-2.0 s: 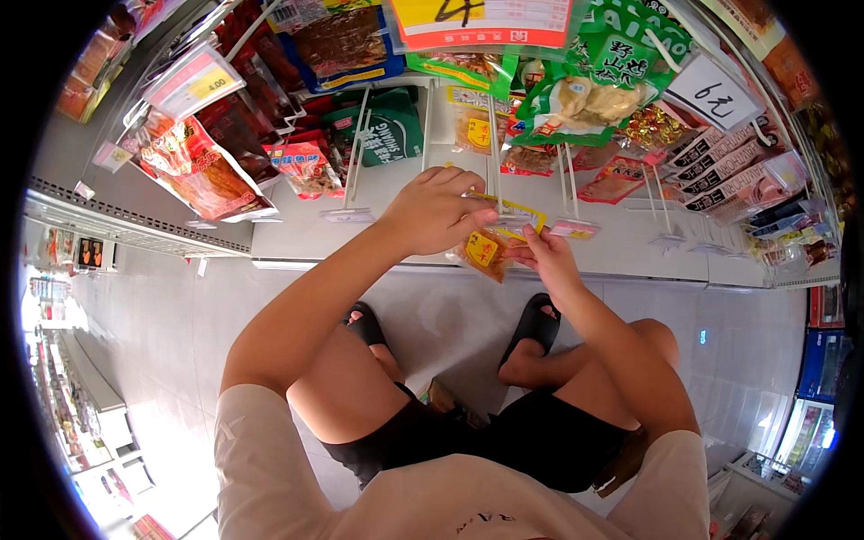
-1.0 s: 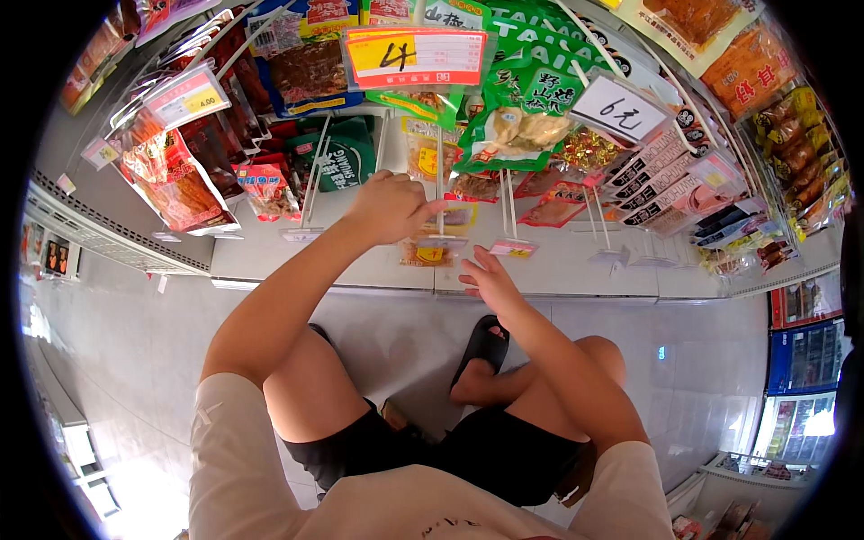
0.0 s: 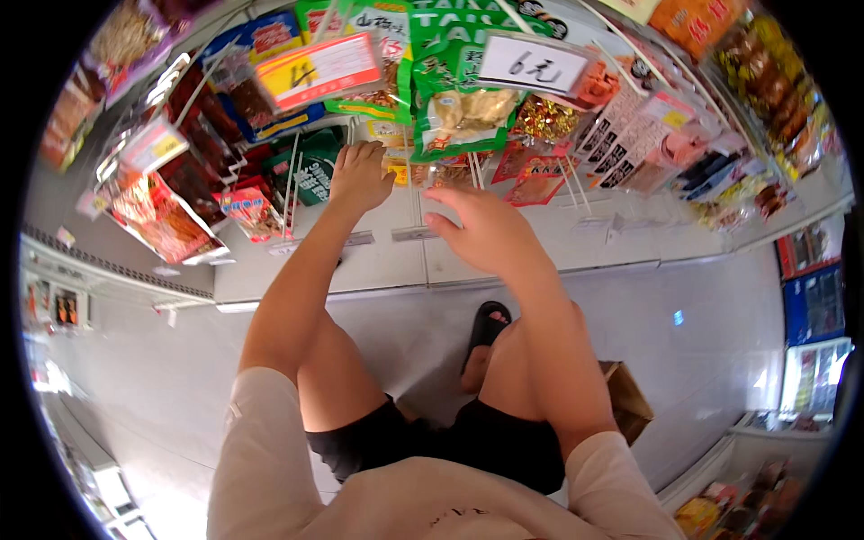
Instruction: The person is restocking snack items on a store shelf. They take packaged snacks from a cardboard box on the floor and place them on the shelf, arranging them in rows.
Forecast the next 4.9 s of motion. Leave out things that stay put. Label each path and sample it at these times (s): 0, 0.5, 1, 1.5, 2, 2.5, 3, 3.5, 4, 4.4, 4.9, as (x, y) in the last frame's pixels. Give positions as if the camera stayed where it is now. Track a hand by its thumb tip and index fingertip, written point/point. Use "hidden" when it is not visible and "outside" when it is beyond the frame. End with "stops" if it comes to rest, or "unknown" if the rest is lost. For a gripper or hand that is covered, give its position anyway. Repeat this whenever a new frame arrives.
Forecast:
left hand: (391, 173)/(383, 147) (353, 224)/(354, 211) (345, 238)/(347, 228) (346, 237)/(346, 227) (344, 238)/(341, 236) (344, 240)/(341, 235) (341, 236)/(344, 228) (337, 239)/(341, 232) (335, 237)/(339, 229) (328, 240)/(333, 231) (328, 236)/(334, 230)
right hand: (432, 219)/(435, 195) (378, 237)/(378, 215) (369, 252)/(374, 236) (384, 236)/(369, 234) (384, 238)/(370, 237) (381, 242)/(370, 241) (384, 234)/(378, 235) (376, 234)/(371, 234) (377, 239)/(371, 239) (372, 234)/(366, 236) (368, 242)/(361, 230)

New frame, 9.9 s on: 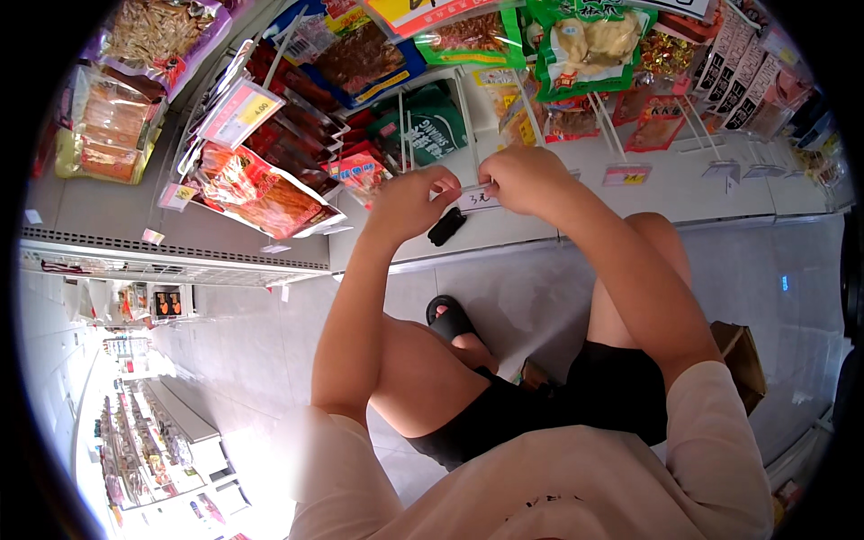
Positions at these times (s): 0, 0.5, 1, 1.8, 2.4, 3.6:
left hand: (457, 191)/(454, 186) (460, 198)/(459, 190) (465, 198)/(464, 190) (453, 283)/(450, 253) (396, 335)/(389, 314) (423, 478)/(420, 470)
right hand: (495, 192)/(492, 184) (508, 186)/(498, 183) (518, 200)/(511, 177) (555, 305)/(550, 306) (368, 308)/(387, 324) (466, 230)/(457, 232)

